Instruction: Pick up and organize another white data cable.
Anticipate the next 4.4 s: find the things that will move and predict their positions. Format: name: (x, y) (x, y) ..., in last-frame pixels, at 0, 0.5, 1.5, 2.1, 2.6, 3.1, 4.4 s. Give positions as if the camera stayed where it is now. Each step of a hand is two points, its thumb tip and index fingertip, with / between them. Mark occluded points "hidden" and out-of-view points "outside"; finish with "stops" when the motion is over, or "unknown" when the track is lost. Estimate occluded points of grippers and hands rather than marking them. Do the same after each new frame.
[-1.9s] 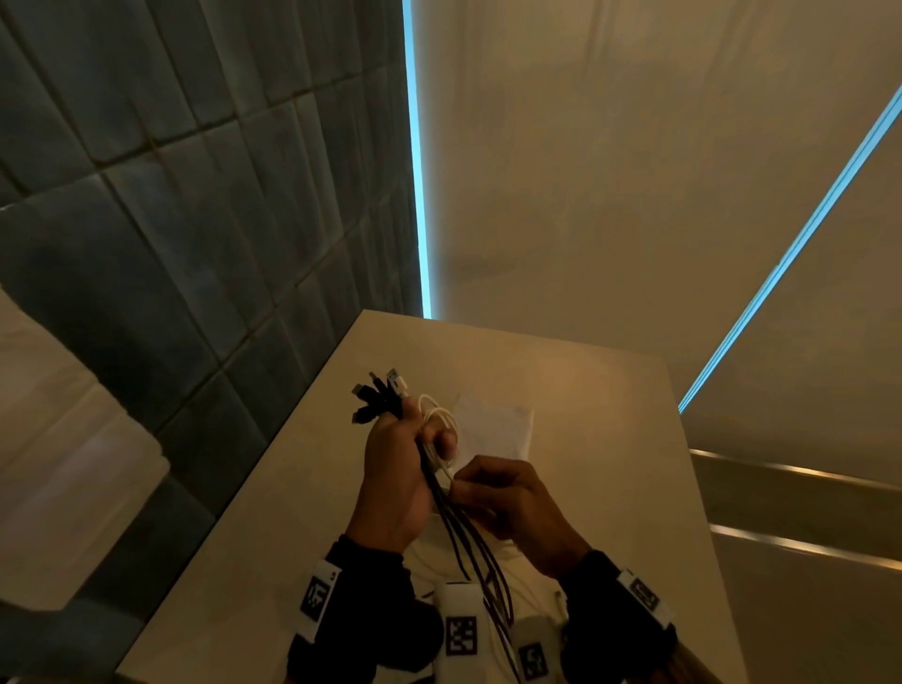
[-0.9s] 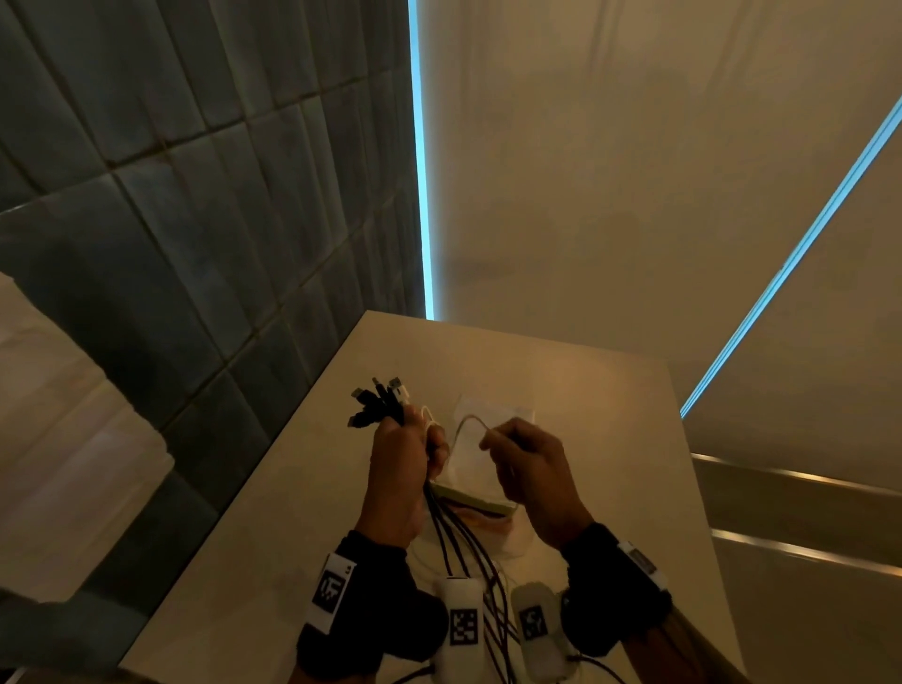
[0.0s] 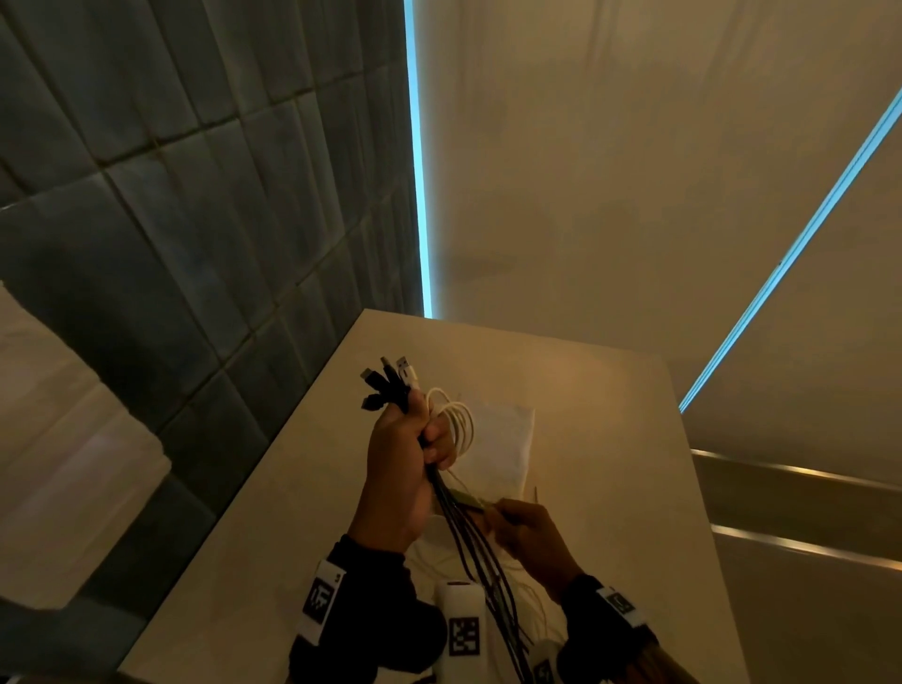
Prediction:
left hand: (419, 391)/(420, 418) (404, 400)/(409, 418) (409, 395)/(412, 415) (402, 402)/(413, 413) (409, 391)/(418, 414) stops
right hand: (488, 511)/(487, 537) (502, 451)/(500, 463) (475, 509)/(480, 531) (493, 430)/(491, 443) (458, 478)/(456, 491) (477, 507)/(487, 529) (467, 491)/(468, 510)

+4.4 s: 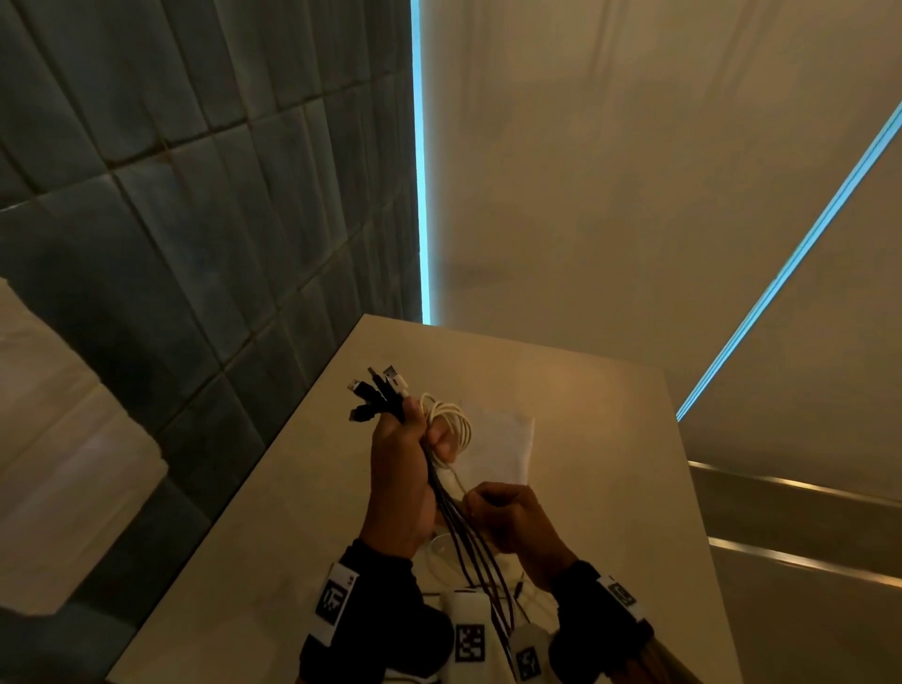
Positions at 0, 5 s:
bundle of black and white data cables: (431, 472) (518, 467)
left hand: (414, 399)/(420, 422) (500, 384)/(528, 399)
right hand: (468, 500)/(470, 519) (642, 576)/(636, 498)

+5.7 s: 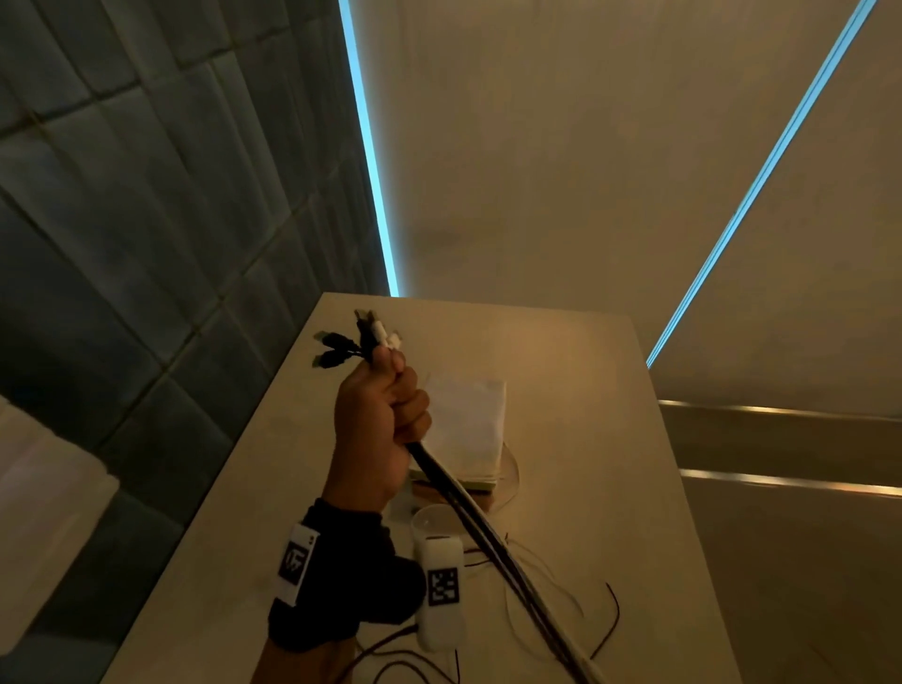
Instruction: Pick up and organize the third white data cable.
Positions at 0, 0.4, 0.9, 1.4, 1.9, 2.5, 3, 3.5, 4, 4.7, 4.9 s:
bundle of black and white data cables: (420, 454) (407, 458) (403, 469) (430, 477) (440, 474) (439, 471) (433, 454) (400, 465) (422, 461) (420, 459) (413, 460)
thin black cable: (613, 621) (547, 574) (488, 532) (480, 543) (487, 559) (468, 431) (460, 488) (456, 513) (434, 422) (431, 433) (426, 435)
left hand: (383, 345)/(396, 367) (385, 352)/(398, 375) (393, 371)/(405, 393) (448, 408)/(455, 434) (451, 412)/(469, 438) (452, 414)/(468, 440) (424, 380)/(443, 404) (388, 366)/(406, 391) (411, 376)/(433, 396) (401, 372)/(415, 394) (397, 374)/(411, 394)

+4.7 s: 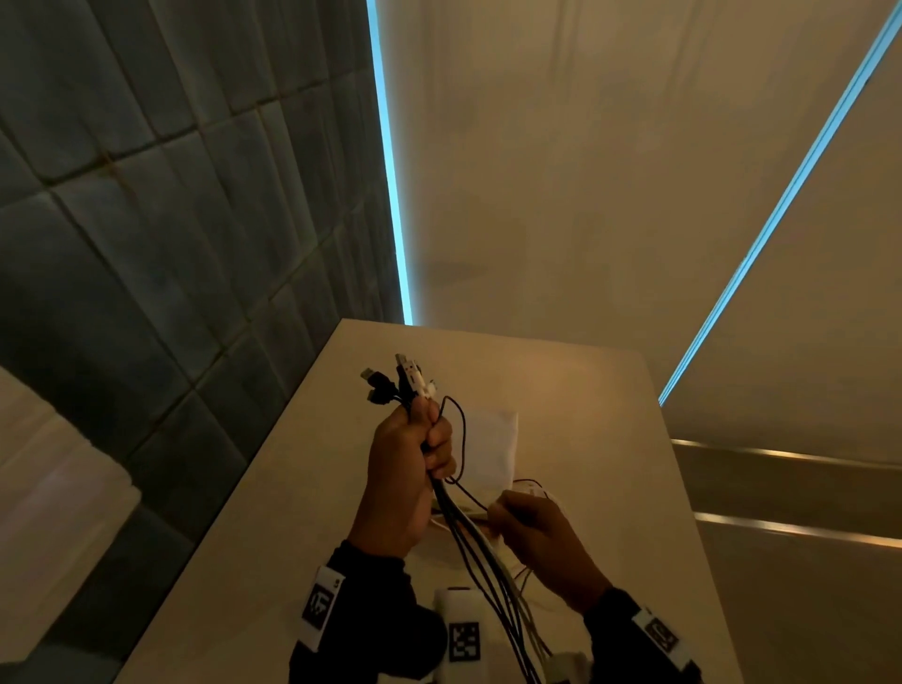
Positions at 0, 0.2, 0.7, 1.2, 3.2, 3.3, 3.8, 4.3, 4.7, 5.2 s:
bundle of black and white data cables: (437, 484) (430, 484) (415, 489) (437, 479) hidden hidden (470, 488) (433, 494) (423, 491) (479, 510)
thin black cable: (462, 451) (454, 455) (439, 453) (465, 430) hidden hidden hidden hidden hidden hidden
thin white data cable: (543, 494) (543, 494) (543, 494) (543, 494) (543, 494) (543, 494) (543, 494) (543, 494) (543, 494) (514, 529)
right hand: (490, 506)/(495, 539) (505, 540)/(513, 570) (513, 526)/(514, 546) (470, 467)/(467, 483) unknown

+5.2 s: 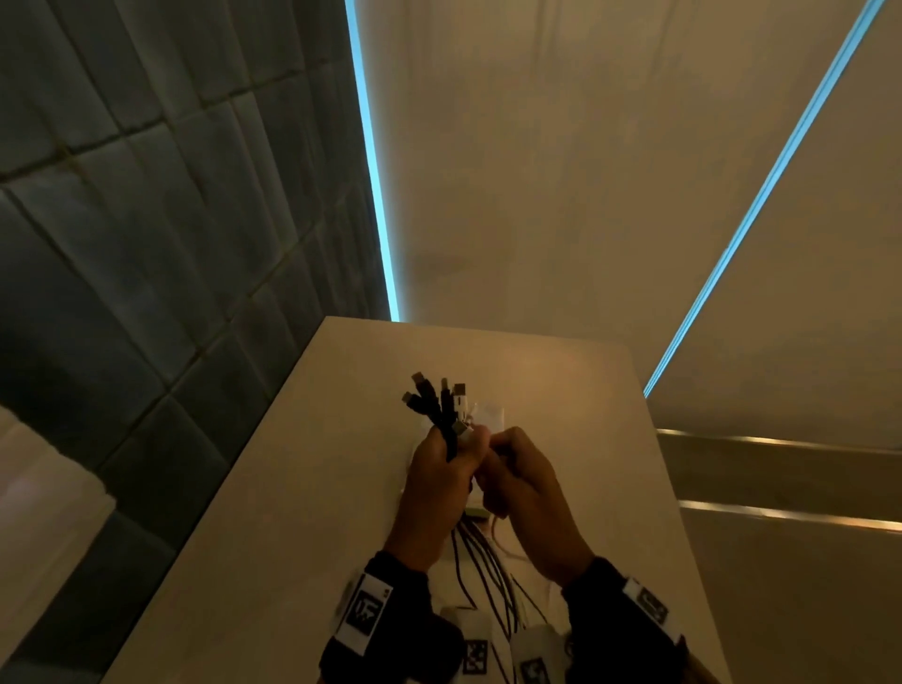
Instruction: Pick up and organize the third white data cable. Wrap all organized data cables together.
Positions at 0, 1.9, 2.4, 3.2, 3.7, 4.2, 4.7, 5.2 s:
bundle of black and white data cables: (462, 508) (484, 400) (437, 420) (465, 445) (494, 513) (500, 494) (481, 433) (510, 468)
left hand: (480, 428)/(485, 435) (450, 262)/(454, 286) (378, 269)/(385, 295) (459, 328)/(467, 356) (490, 414)/(516, 446) (525, 457)/(532, 494) (475, 415)/(452, 453) (503, 402)/(553, 443)
right hand: (486, 452)/(478, 465) (573, 538)/(582, 569) unknown

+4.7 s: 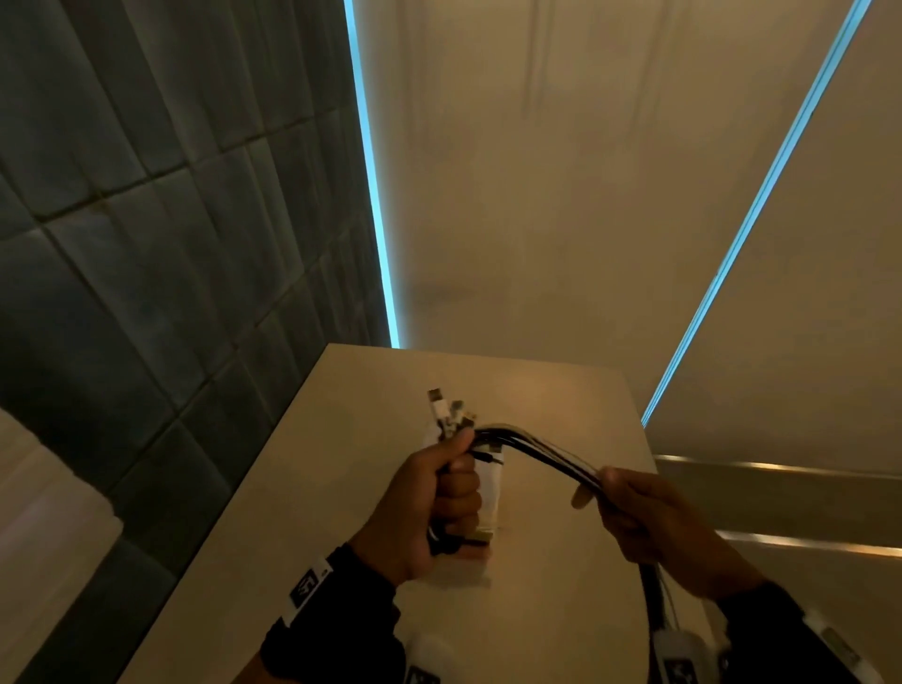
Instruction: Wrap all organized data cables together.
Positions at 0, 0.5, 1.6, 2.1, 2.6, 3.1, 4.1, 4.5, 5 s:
bundle of black and white data cables: (479, 451) (507, 484) (454, 403) (481, 487) (483, 478) (429, 449) (407, 389) (472, 385) (417, 459)
left hand: (473, 433)/(452, 470) (499, 421)/(548, 460) (444, 322)/(457, 379) (529, 500)/(511, 500) (527, 471)/(530, 475) (466, 404)/(435, 442) (421, 332)/(404, 370) (485, 337)/(485, 377) (450, 400)/(443, 431)
right hand: (604, 465)/(577, 500) (503, 489)/(486, 462) (549, 539)/(553, 597) (578, 459)/(597, 487) (508, 416)/(532, 434) (571, 440)/(543, 474) (523, 572)/(511, 600) (475, 476)/(479, 511) (572, 509)/(585, 551)

